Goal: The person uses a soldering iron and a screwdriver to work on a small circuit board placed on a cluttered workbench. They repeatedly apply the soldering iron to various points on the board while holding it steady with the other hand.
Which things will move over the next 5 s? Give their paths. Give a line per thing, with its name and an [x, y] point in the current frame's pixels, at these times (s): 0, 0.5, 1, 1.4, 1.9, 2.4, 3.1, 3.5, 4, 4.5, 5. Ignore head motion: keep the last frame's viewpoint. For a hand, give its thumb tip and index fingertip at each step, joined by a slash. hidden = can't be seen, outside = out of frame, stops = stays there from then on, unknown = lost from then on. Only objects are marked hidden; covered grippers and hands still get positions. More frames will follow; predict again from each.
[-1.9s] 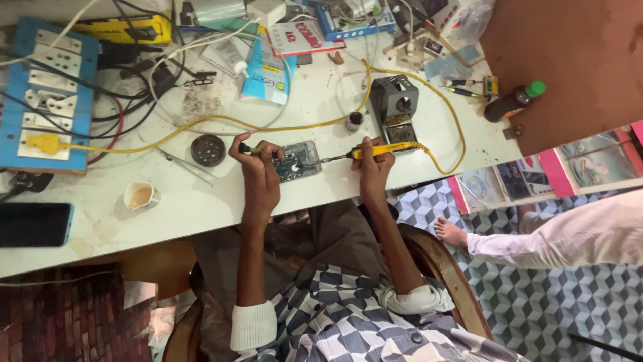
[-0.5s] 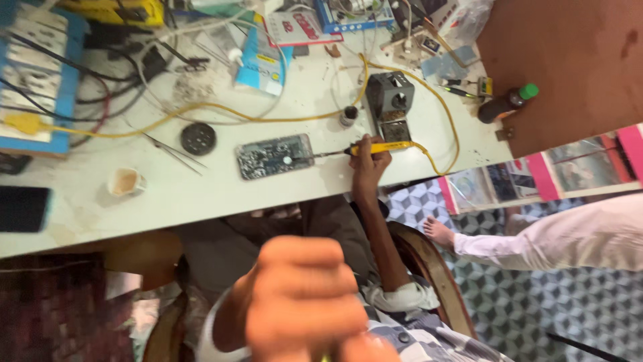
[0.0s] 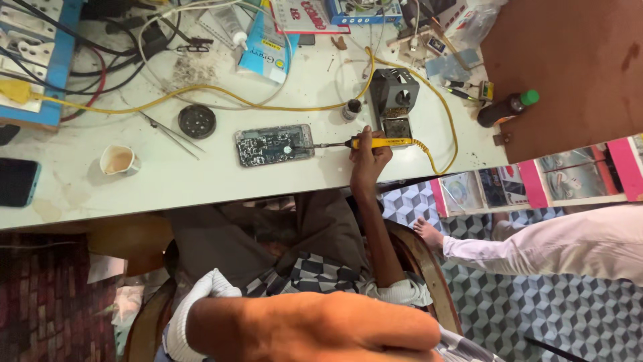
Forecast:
black and green screwdriver: [295, 248] [271, 190] [254, 151] [240, 126] stops
left hand: [356, 338]/[379, 331] [341, 309]/[369, 310] [262, 142]/[260, 132] [244, 120]/[249, 114] [247, 116]/[252, 111] [250, 116]/[253, 110] [247, 117]/[248, 111] stops

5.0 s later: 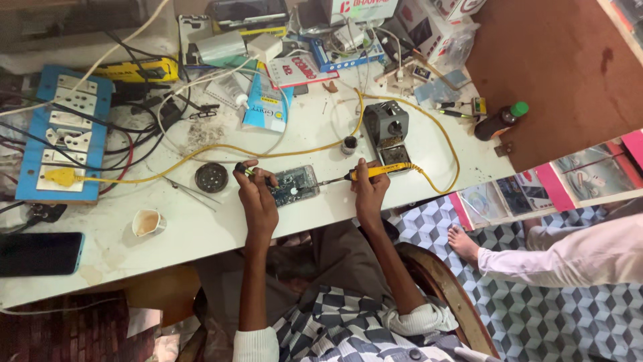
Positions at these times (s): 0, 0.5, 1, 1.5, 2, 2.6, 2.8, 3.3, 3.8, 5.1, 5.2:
left hand: [258, 169]/[259, 165] [260, 174]/[259, 170] [260, 169]/[260, 163] [262, 169]/[262, 164] [262, 168]/[262, 164] [266, 172]/[265, 173] [268, 174]/[266, 171] [266, 173]/[263, 169] [266, 172]/[263, 168] [268, 169]/[269, 169] [271, 168]/[270, 169]

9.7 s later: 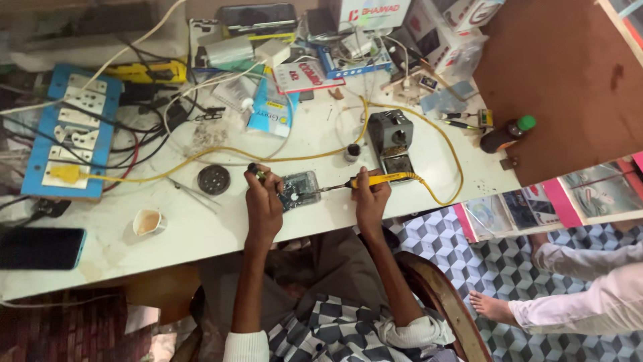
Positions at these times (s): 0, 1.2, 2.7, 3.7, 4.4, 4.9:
black and green screwdriver: [262, 177] [260, 177] [267, 161] [266, 182] [248, 167] [254, 172]
left hand: [269, 174]/[269, 173] [266, 172]/[265, 170] [272, 159]/[276, 155] [287, 220]/[262, 171] [255, 162]/[262, 156] [259, 169]/[261, 163]
right hand: [362, 170]/[359, 182] [384, 169]/[372, 179] [379, 169]/[374, 179] [376, 169]/[369, 176] [369, 168]/[368, 182] [367, 167]/[367, 182]

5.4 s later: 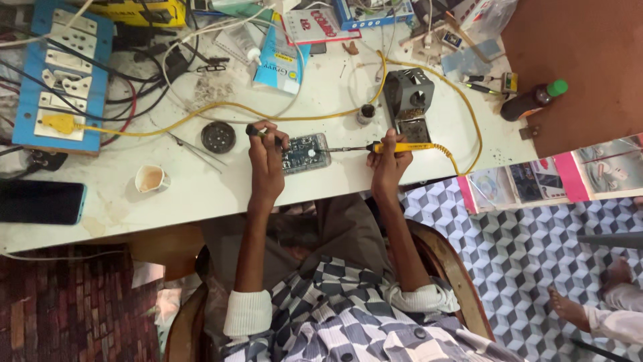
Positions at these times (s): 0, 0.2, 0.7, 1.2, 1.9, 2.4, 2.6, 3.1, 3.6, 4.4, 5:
left hand: [270, 137]/[275, 131] [270, 138]/[275, 132] [269, 138]/[276, 133] [270, 137]/[278, 134] [271, 138]/[279, 133] [273, 137]/[281, 135] [272, 138]/[281, 136] [274, 138]/[282, 136] [274, 138]/[284, 136] stops

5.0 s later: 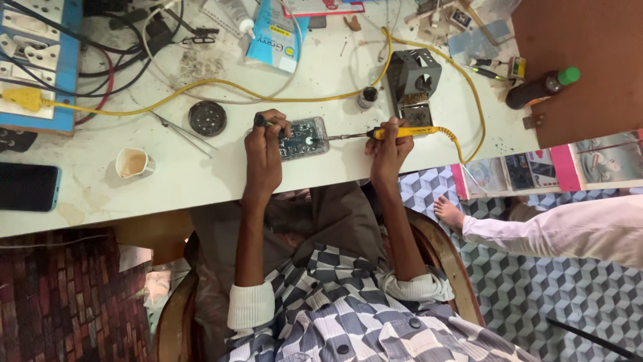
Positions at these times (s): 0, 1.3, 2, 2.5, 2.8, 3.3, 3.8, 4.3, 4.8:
right hand: [395, 120]/[384, 130] [398, 121]/[387, 131] [394, 118]/[384, 131] [393, 119]/[383, 129] [390, 120]/[382, 132] [390, 121]/[380, 132] [389, 126]/[379, 134] [396, 127]/[384, 135] [408, 125]/[390, 135]

